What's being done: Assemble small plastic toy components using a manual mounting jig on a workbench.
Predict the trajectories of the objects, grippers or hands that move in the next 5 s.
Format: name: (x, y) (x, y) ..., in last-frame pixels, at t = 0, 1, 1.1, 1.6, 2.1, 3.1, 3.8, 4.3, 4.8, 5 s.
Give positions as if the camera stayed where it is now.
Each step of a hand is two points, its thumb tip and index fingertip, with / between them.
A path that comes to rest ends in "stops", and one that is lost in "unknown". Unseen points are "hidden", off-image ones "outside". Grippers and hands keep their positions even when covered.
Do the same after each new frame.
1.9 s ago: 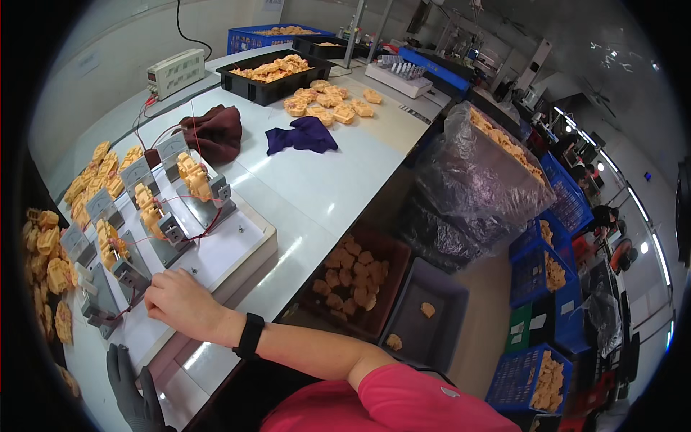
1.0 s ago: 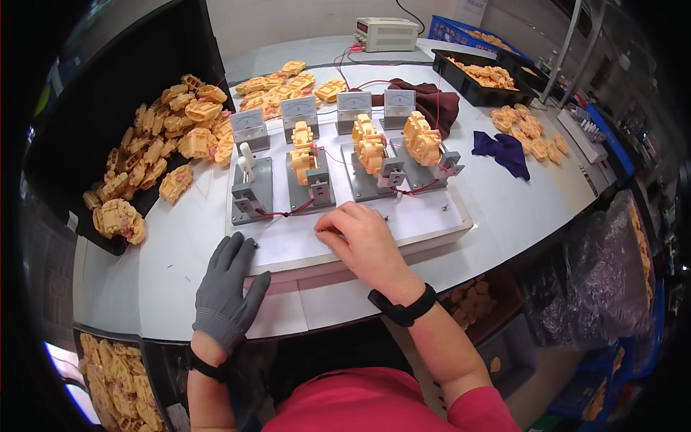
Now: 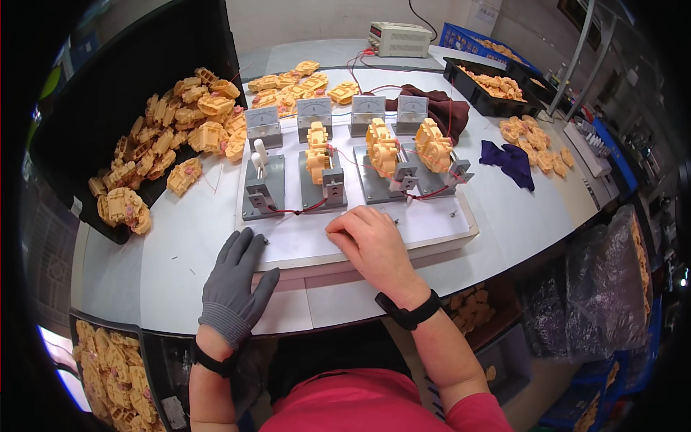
left hand: (272, 275)/(257, 241) (271, 274)/(257, 240) (271, 274)/(257, 240) (272, 274)/(257, 240) (271, 275)/(256, 241) (316, 118)/(313, 104) (176, 332)/(170, 305) (269, 283)/(265, 254) stops
right hand: (336, 235)/(337, 231) (334, 235)/(336, 230) (334, 234)/(336, 230) (334, 234)/(336, 230) (332, 235)/(335, 231) (355, 198)/(358, 181) (420, 221)/(419, 212) (385, 214)/(389, 215) (378, 216)/(381, 219) (378, 216)/(380, 220)

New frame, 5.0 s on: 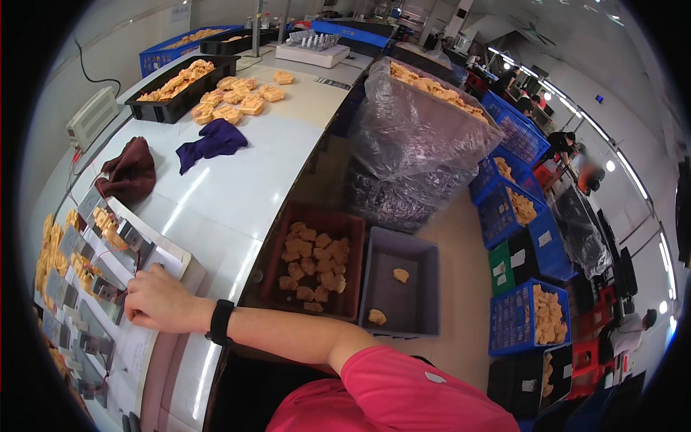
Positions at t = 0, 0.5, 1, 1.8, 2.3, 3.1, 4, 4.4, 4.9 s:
right hand: (139, 320)/(142, 321) (138, 320)/(142, 321) (138, 319)/(142, 321) (138, 320)/(141, 320) (139, 321)/(142, 321) (147, 319)/(147, 313) (147, 316)/(146, 311) (144, 314)/(146, 310) (122, 301)/(116, 272)

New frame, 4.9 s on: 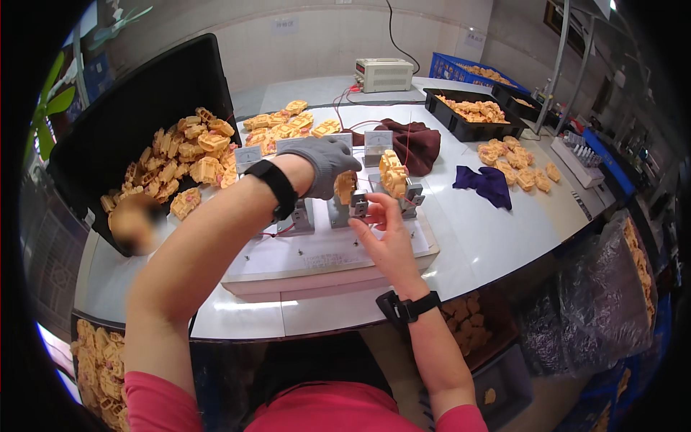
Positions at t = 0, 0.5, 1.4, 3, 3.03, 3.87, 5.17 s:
left hand: (322, 190)/(354, 171) (354, 149)/(356, 146) (242, 294)/(238, 279) (246, 279)/(240, 268) stops
right hand: (352, 222)/(366, 203) (383, 220)/(387, 205) (400, 240)/(401, 235) (398, 237)/(396, 232) stops

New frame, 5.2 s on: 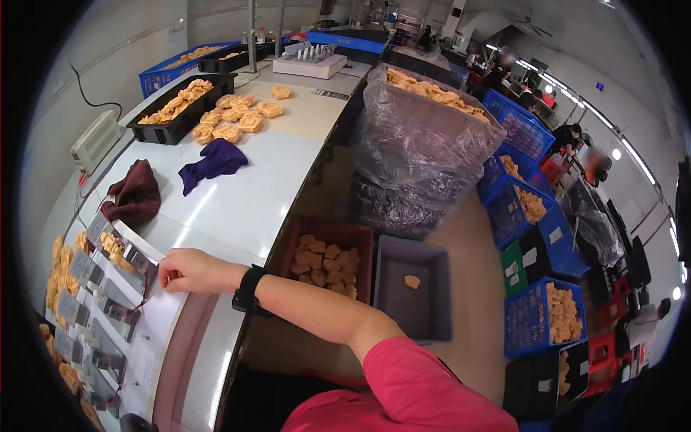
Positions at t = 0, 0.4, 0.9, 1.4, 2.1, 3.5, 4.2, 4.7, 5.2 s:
right hand: (172, 292)/(169, 288) (172, 290)/(170, 286) (138, 270)/(137, 246) (140, 273)/(133, 251) (140, 273)/(135, 253) (170, 291)/(166, 281) (173, 288)/(174, 285) (176, 286)/(177, 282) (173, 281)/(176, 278)

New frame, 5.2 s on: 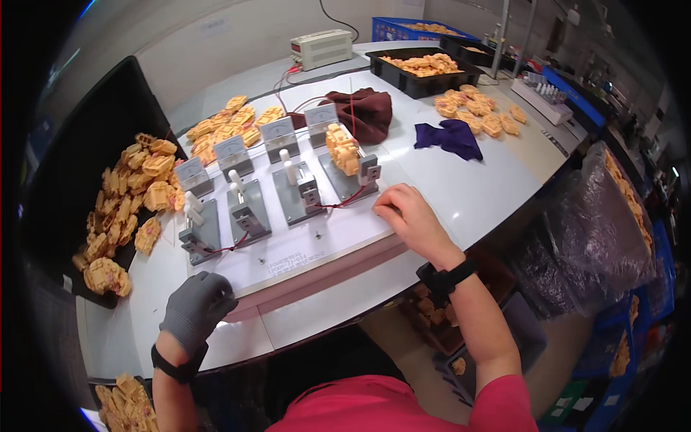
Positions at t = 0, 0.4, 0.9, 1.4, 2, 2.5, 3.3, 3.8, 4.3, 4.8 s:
yellow plastic toy gearbox: (342, 149) (342, 149) (170, 317) (112, 407) hidden hidden hidden hidden hidden hidden
yellow plastic toy gearbox: (104, 274) (104, 274) (104, 274) (104, 274) (102, 275) (112, 263) (139, 332) (148, 327) (164, 225) (191, 204)
left hand: (230, 304)/(224, 295) (305, 170)/(321, 138) (371, 146)/(373, 131) (127, 418)/(107, 406) (108, 283)/(89, 277) (120, 260)/(107, 251) (135, 336)/(142, 300) (143, 330)/(155, 293) (159, 204)/(158, 198) (205, 188)/(196, 176)
right hand: (380, 210)/(381, 209) (369, 184)/(383, 168) (400, 176)/(402, 171) (402, 159)/(406, 149) (413, 159)/(409, 149) (428, 161)/(429, 149) (219, 252)/(220, 233) (222, 241)/(222, 225) (212, 269)/(210, 251) (209, 273)/(208, 253)

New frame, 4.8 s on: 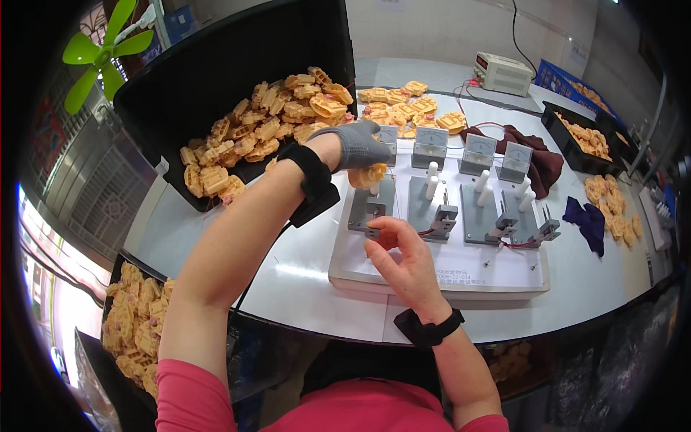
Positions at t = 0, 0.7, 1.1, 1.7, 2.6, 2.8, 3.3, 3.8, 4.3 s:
yellow plastic toy gearbox: (367, 168) (372, 181) stops
yellow plastic toy gearbox: (345, 152) (345, 152) (349, 154) (302, 183) (419, 187) (425, 161) (418, 141) (430, 164) (437, 185)
left hand: (388, 160)/(372, 141) (333, 163)/(325, 138) (347, 184)/(351, 159) (283, 215)/(290, 173) (397, 225)/(411, 165) (413, 167)/(390, 122) (423, 124)/(414, 119) (436, 160)/(422, 135) (441, 154)/(428, 129)
right hand: (367, 248)/(371, 226) (370, 257)/(377, 241) (372, 261)/(377, 254) (373, 256)/(378, 249) (427, 251)/(437, 232) (440, 232)/(449, 214) (429, 246)/(434, 230) (429, 248)/(437, 230) (444, 242)/(453, 225)

